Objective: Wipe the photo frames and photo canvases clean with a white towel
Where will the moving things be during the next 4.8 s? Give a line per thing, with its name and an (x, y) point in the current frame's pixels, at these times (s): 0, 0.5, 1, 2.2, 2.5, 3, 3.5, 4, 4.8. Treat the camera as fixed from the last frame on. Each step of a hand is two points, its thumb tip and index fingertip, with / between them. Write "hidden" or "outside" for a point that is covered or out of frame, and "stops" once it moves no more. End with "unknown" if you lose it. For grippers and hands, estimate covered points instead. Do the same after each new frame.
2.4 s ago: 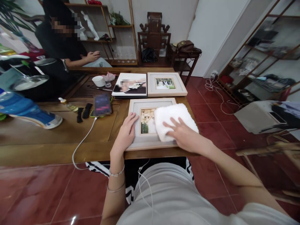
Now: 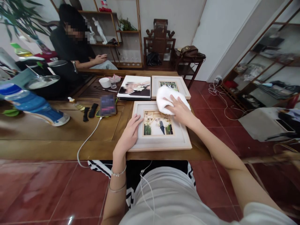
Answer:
white towel: (172, 100) (179, 143) (174, 102) (174, 124) (168, 135) (171, 104) (167, 129) (169, 110) (173, 97)
right hand: (176, 115)/(162, 110) (190, 155)/(169, 155) (173, 116)/(164, 109) (175, 138)/(162, 134) (174, 151)/(157, 146) (168, 118)/(159, 112) (168, 144)/(155, 137) (166, 122)/(156, 117) (177, 111)/(163, 108)

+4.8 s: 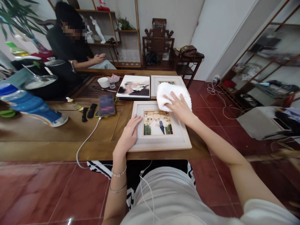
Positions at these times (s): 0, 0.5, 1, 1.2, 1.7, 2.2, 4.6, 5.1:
white towel: (173, 97) (177, 136) (171, 101) (170, 106) (172, 125) (169, 104) (164, 141) (153, 108)
left hand: (138, 126)/(144, 119) (138, 125)/(144, 119) (138, 126)/(144, 118) (138, 126)/(143, 118) (138, 126)/(143, 118) (138, 126)/(143, 118) (138, 125)/(142, 118) (140, 123)/(137, 110)
right hand: (177, 111)/(163, 107) (183, 147)/(166, 146) (170, 114)/(160, 107) (169, 119)/(159, 113) (174, 137)/(159, 132) (166, 118)/(157, 112) (174, 151)/(158, 157) (152, 120)/(142, 119)

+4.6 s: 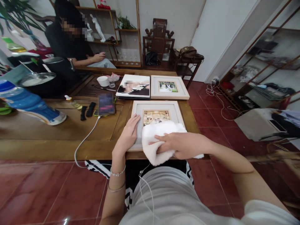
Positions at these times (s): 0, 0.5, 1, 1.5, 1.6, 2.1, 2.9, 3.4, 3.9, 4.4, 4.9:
white towel: (163, 141) (153, 108) (177, 128) (174, 87) (156, 94) (175, 103) (181, 113) (179, 120) (173, 114) (173, 120) (170, 117)
left hand: (138, 124)/(142, 117) (139, 122)/(137, 110) (141, 125)/(142, 115) (137, 126)/(143, 117) stops
right hand: (173, 151)/(157, 156) (152, 119)/(141, 118) (176, 143)/(167, 145) (174, 102)/(163, 99) (158, 106)/(147, 105) (175, 111)/(167, 113) (184, 125)/(170, 120) (177, 134)/(166, 129) (171, 128)/(161, 120) (171, 133)/(160, 129) (166, 131)/(156, 124)

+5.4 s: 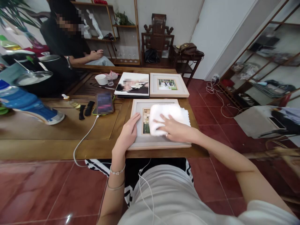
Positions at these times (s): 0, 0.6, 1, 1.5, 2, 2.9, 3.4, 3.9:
white towel: (169, 120) (171, 99) (165, 136) (164, 102) (167, 129) (155, 104) (184, 122) (176, 100)
left hand: (136, 124)/(142, 115) (137, 124)/(144, 118) (137, 123)/(141, 115) (138, 122)/(141, 114) (141, 123)/(141, 113) (143, 125)/(145, 119) (139, 124)/(144, 118) (139, 124)/(145, 119)
right hand: (167, 133)/(155, 132) (166, 110)/(157, 102) (161, 153)/(149, 152) (160, 114)/(150, 106) (165, 147)/(155, 145) (155, 113)/(145, 114) (183, 134)/(172, 132) (176, 113)/(166, 105)

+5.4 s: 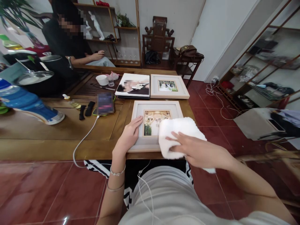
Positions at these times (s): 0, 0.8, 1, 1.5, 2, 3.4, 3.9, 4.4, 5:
white towel: (180, 137) (174, 120) (176, 142) (171, 101) (173, 143) (193, 120) (146, 103) (181, 104) (176, 129)
right hand: (186, 151)/(167, 151) (176, 134)/(163, 130) (186, 157)/(166, 157) (172, 112)/(160, 105) (183, 159)/(159, 160) (201, 123)/(189, 123) (150, 111)/(141, 111) (183, 110)/(173, 112) (182, 144)/(164, 138)

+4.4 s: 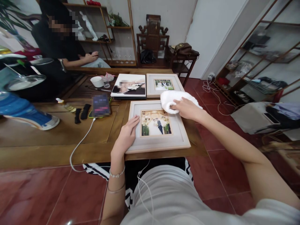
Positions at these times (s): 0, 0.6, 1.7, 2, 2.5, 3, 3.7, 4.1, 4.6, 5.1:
white towel: (178, 103) (174, 127) (169, 111) (168, 100) (171, 136) (166, 101) (166, 121) (151, 112) (178, 129) (169, 91)
left hand: (138, 125)/(143, 119) (135, 126)/(142, 119) (135, 127)/(142, 119) (135, 127)/(142, 120) (135, 127)/(142, 120) (135, 127)/(143, 121) (136, 126)/(143, 119) (135, 122)/(133, 108) (141, 126)/(143, 118) (140, 126)/(144, 119)
right hand: (180, 109)/(171, 110) (180, 142)/(163, 137) (172, 125)/(159, 119) (165, 112)/(156, 107) (173, 155)/(157, 150) (160, 113)/(152, 106) (163, 135)/(151, 128) (146, 125)/(136, 120) (180, 144)/(166, 146) (176, 104)/(166, 95)

